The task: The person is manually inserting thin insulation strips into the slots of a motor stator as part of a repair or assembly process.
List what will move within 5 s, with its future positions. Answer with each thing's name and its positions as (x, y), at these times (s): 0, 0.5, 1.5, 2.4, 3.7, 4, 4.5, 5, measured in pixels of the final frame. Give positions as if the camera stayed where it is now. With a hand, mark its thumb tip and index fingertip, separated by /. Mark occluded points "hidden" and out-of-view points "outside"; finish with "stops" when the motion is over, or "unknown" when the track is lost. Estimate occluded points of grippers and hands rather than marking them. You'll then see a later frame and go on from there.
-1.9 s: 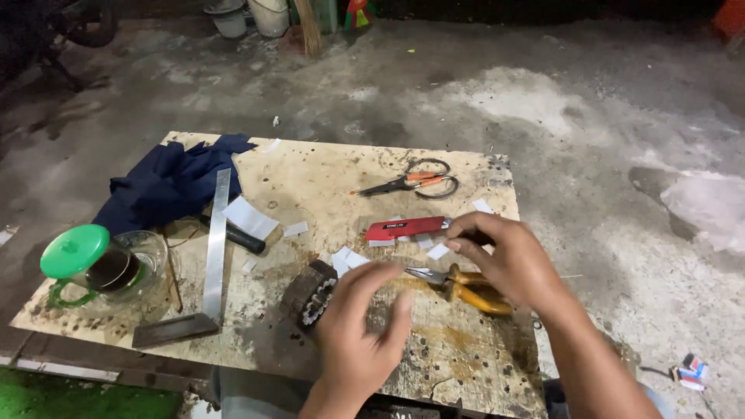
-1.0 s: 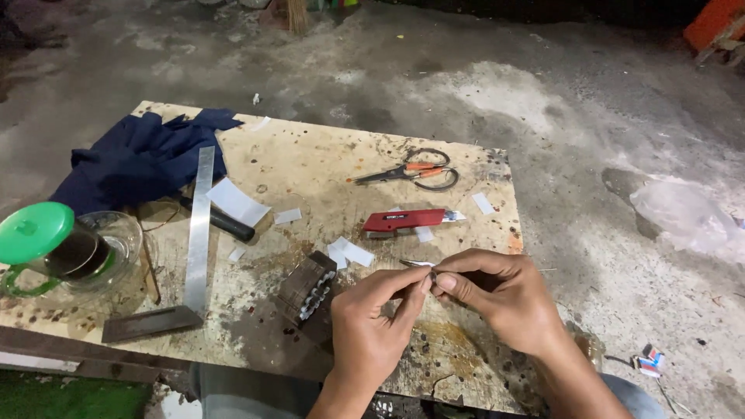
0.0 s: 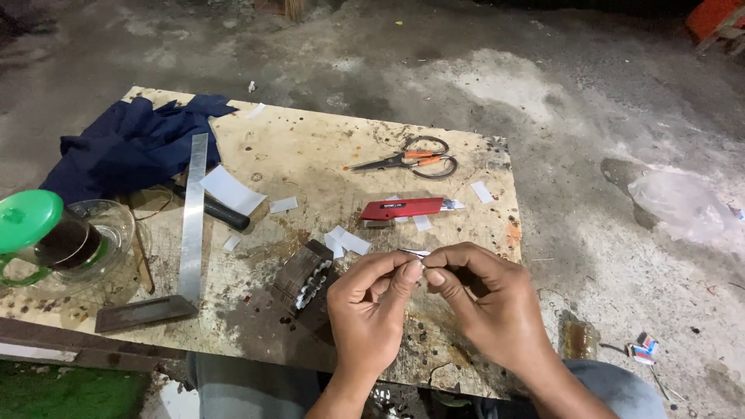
yellow-handled needle-nose pliers: (419, 253) (419, 253) (441, 284) (466, 262) (477, 284) (477, 282) (456, 296) (448, 284)
small white insulation strip: (423, 268) (406, 265) (405, 255) (394, 250) (435, 269) (429, 277) (422, 267) (415, 258)
left hand: (417, 271)/(416, 261) (400, 262)/(405, 253) (394, 267)/(395, 247) (402, 265)/(400, 249) (427, 285)/(427, 263) (423, 274)/(420, 266) (418, 275)/(421, 270) (408, 270)/(408, 247)
right hand: (428, 279)/(425, 262) (428, 284)/(427, 247) (426, 306)/(412, 275) (427, 287)/(431, 269) (441, 281)/(440, 270) (432, 282)/(430, 281) (432, 297)/(432, 277) (423, 297)/(410, 277)

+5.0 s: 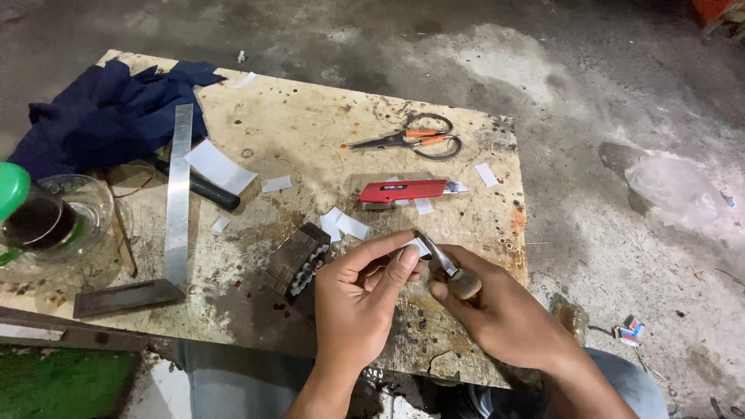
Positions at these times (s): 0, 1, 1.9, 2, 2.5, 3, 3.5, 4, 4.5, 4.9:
yellow-handled needle-nose pliers: (456, 276) (438, 236) stops
small white insulation strip: (419, 247) (433, 261) (441, 256) (437, 258) (430, 249) (448, 251) (445, 255) (440, 244) (429, 254) (440, 279)
left hand: (415, 261)/(414, 236) (428, 268)/(418, 217) (443, 270)/(439, 252) (439, 272)/(436, 253) (422, 264)/(419, 227) (441, 263)/(442, 244) (443, 273)/(436, 251) (432, 266)/(428, 239) (431, 267)/(429, 238) (431, 290)/(433, 267)
right hand: (428, 289)/(414, 266) (445, 275)/(434, 247) (447, 269)/(449, 249) (445, 270)/(447, 249) (446, 273)/(441, 228) (455, 264)/(457, 231) (452, 269)/(451, 245) (446, 260)/(457, 235) (440, 276)/(429, 253) (441, 299)/(436, 265)

